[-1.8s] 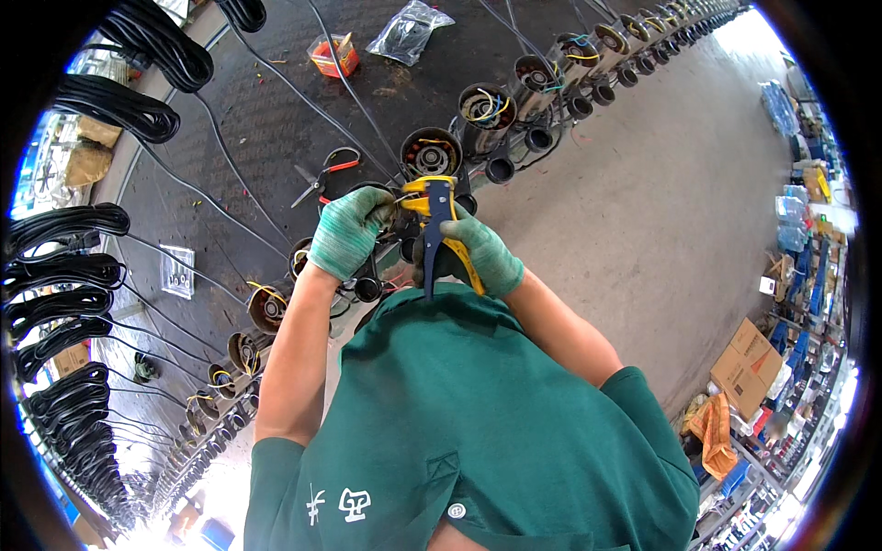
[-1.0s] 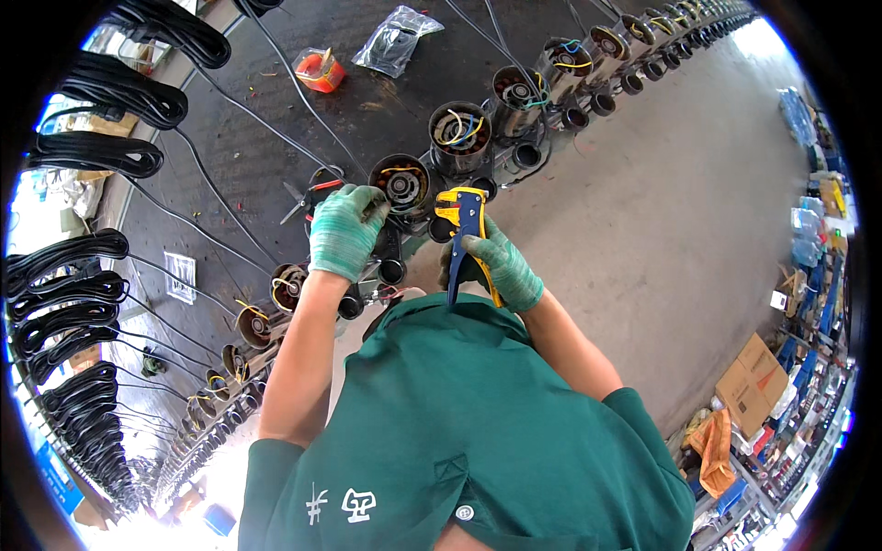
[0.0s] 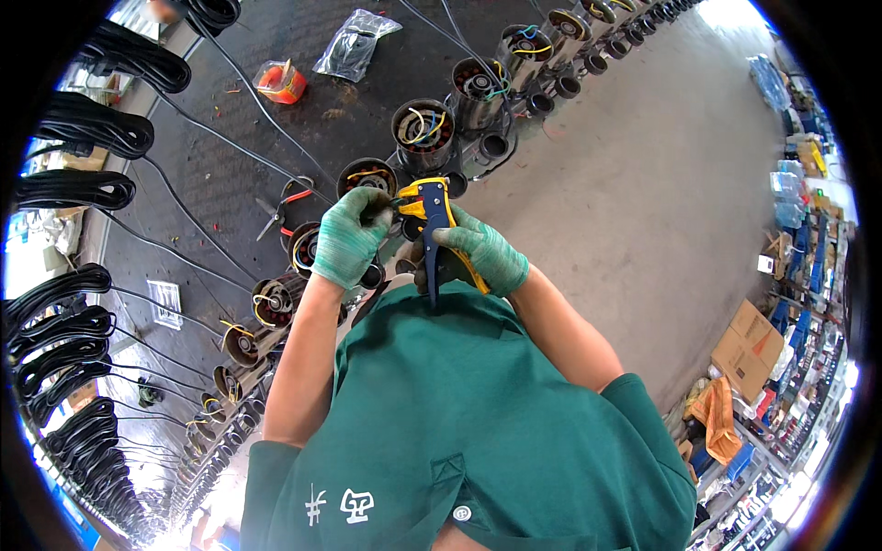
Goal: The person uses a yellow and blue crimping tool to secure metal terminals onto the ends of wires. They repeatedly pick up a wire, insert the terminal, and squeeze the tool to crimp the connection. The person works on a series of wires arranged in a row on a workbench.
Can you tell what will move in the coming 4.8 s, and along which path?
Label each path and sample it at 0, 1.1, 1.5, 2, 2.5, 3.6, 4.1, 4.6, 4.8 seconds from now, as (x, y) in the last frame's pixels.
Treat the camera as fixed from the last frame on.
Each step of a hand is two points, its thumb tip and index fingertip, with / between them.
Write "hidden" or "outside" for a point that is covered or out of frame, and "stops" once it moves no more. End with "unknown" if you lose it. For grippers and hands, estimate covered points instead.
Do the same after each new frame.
yellow and blue crimping tool: (438, 225) (451, 221) (437, 223) (466, 222) (483, 234) (454, 192) (457, 187) (511, 177) (515, 172)
motor lead wire bundle: (393, 202) (401, 193) (396, 197) (395, 202) (371, 177) (409, 176) (410, 174) (391, 191) hidden
left hand: (387, 215)/(388, 200) (394, 207)/(395, 191) (396, 208)/(397, 193) (397, 207)/(396, 193) (364, 178)/(372, 158) (405, 186)/(404, 169) (405, 187)/(405, 173) (401, 146)/(393, 132) (421, 132)/(406, 122)
right hand: (437, 235)/(418, 210) (445, 228)/(434, 202) (430, 229)/(422, 208) (459, 228)/(448, 204) (476, 237)/(472, 214) (448, 194)/(436, 185) (455, 188)/(444, 185) (509, 179)/(490, 168) (515, 173)/(496, 163)

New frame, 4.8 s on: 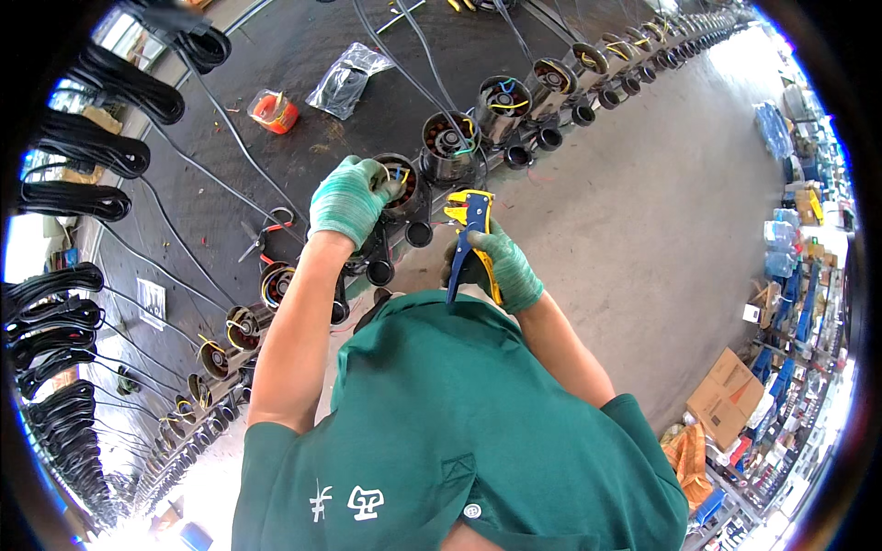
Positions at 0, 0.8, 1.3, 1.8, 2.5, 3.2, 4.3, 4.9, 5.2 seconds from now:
yellow and blue crimping tool: (474, 231) (436, 235) (430, 234) (463, 234) (445, 235) (430, 228) (442, 234) (432, 228) (437, 228)
motor lead wire bundle: (390, 176) (394, 212) (391, 208) (386, 187) (387, 198) (393, 201) stops
left hand: (391, 185)/(379, 172) (378, 222)/(389, 207) (375, 219)/(390, 206) (389, 202)/(380, 183) (381, 206)/(385, 193) (385, 212)/(390, 199) stops
right hand: (472, 234)/(459, 220) (432, 243)/(421, 217) (424, 242)/(412, 222) (460, 235)/(445, 223) (439, 240)/(431, 214) (419, 236)/(412, 209) (434, 242)/(427, 216) (422, 234)/(413, 207) (428, 235)/(421, 213)

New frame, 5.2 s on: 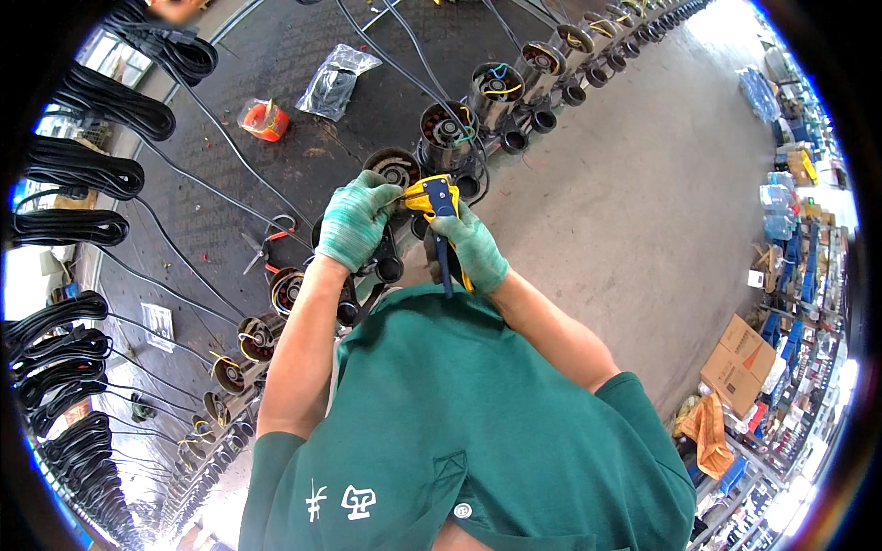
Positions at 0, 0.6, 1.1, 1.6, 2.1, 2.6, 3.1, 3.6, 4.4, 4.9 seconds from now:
yellow and blue crimping tool: (444, 218) (517, 206) (538, 200) (548, 196) (522, 157) (519, 154) (529, 153) (538, 152) (534, 153) (521, 154)
motor lead wire bundle: (398, 198) hidden hidden (391, 176) stops
motor lead wire bundle: (456, 128) (456, 128) (456, 128) (465, 122) (476, 140) (474, 140) (481, 140) (462, 125) (469, 131) (477, 138)
left hand: (389, 204)/(398, 192) (421, 140)/(432, 114) (416, 166)/(423, 142) (481, 146)/(475, 134) (464, 162)/(473, 146) (467, 158)/(470, 145) (465, 160)/(471, 147) (473, 140)/(457, 131) (466, 151)/(465, 139) (462, 160)/(471, 144)
right hand: (436, 225)/(426, 205) (512, 212)/(500, 195) (533, 205)/(520, 185) (542, 201)/(530, 187) (524, 155)/(499, 150) (521, 155)/(500, 153) (531, 155)/(507, 146) (538, 151)/(516, 143) (533, 153)/(512, 145) (527, 159)/(499, 145)

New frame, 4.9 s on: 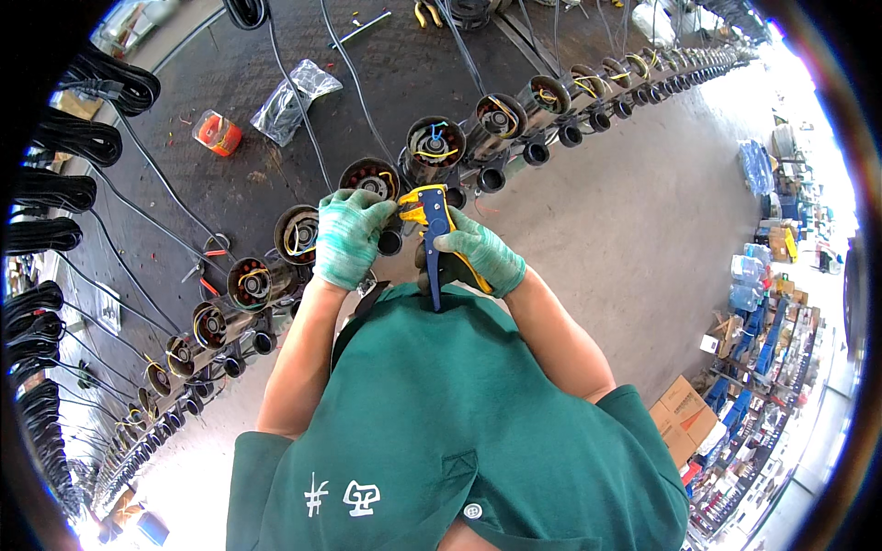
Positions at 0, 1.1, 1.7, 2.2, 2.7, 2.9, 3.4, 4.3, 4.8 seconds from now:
yellow and blue crimping tool: (438, 229) (463, 228) (464, 228) (447, 232) (442, 225) (441, 223) (456, 226) (467, 203) (459, 198)
motor lead wire bundle: (436, 143) (436, 143) (436, 143) (436, 143) (436, 143) (436, 143) (436, 143) (432, 168) (429, 164)
left hand: (381, 221)/(393, 206) (391, 222)/(392, 205) (395, 201)/(399, 188) (393, 208)/(400, 198) (401, 204)/(400, 194) (400, 207)/(400, 194) (398, 206)/(400, 195) (412, 176)/(420, 167) (418, 175)/(423, 164)
right hand: (438, 240)/(422, 211) (463, 231)/(445, 209) (461, 233)/(449, 210) (439, 248)/(434, 214) (434, 237)/(425, 209) (434, 234)/(423, 201) (457, 234)/(440, 208) (462, 214)/(454, 184) (451, 202)/(447, 179)

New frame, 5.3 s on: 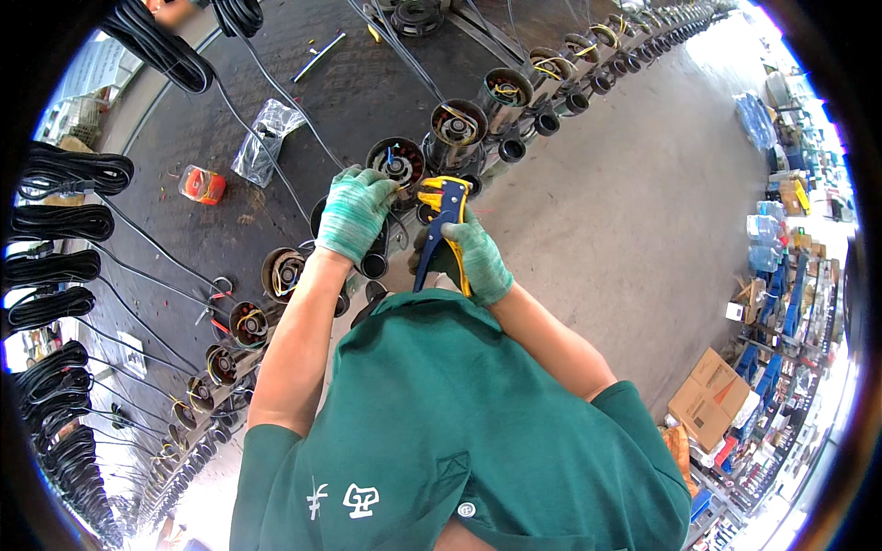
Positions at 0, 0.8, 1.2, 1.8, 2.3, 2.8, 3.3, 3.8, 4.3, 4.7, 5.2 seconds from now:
yellow and blue crimping tool: (449, 220) (465, 197) (455, 182) (469, 183) (486, 189) (456, 152) (435, 134) (431, 125) (511, 94) (532, 120) (535, 136)
motor lead wire bundle: (400, 187) (407, 164) (416, 160) (413, 166) (396, 165) (391, 142) (393, 133) (389, 133) (401, 157) stops
motor lead wire bundle: (458, 123) (458, 123) (458, 123) (458, 123) (458, 123) (458, 123) (458, 123) (458, 123) (458, 123) (457, 126) (487, 128)
left hand: (392, 198)/(392, 187) (391, 174)/(401, 156) (401, 175)/(409, 161) (406, 171)/(411, 160) (388, 157)/(392, 131) (387, 143)/(383, 137) (389, 146)/(386, 139) (389, 142)/(383, 139) (398, 134)/(395, 110) (453, 132)/(425, 136) (480, 140)/(476, 128)
right hand: (446, 226)/(435, 204) (461, 208)/(449, 185) (452, 189)/(434, 166) (471, 191)/(451, 166) (480, 199)/(468, 175) (451, 160)/(439, 135) (430, 141)/(412, 131) (428, 123)/(410, 113) (511, 101)/(493, 82) (532, 130)/(515, 107) (533, 148)/(521, 119)

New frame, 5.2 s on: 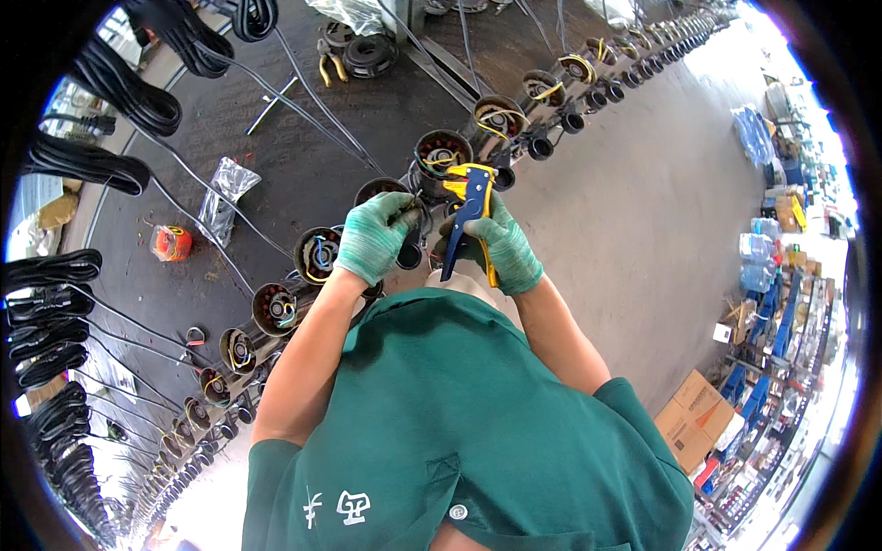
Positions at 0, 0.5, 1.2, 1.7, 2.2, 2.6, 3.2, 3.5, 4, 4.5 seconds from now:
yellow and blue crimping tool: (474, 209) (449, 182) (462, 237) (458, 235) (456, 233) (484, 227) (439, 198) (450, 194) (473, 231) (464, 234)
left hand: (414, 216)/(412, 200) (415, 232)/(419, 216) (411, 222)/(413, 210) (413, 223)/(416, 212) stops
right hand: (466, 228)/(463, 186) (428, 210)/(446, 164) (460, 238)/(447, 210) (457, 235)/(443, 212) (458, 231)/(443, 219) (471, 239)/(464, 201) (417, 227)/(442, 175) (428, 214)/(450, 180) (466, 235)/(454, 207) (463, 234)/(446, 217)

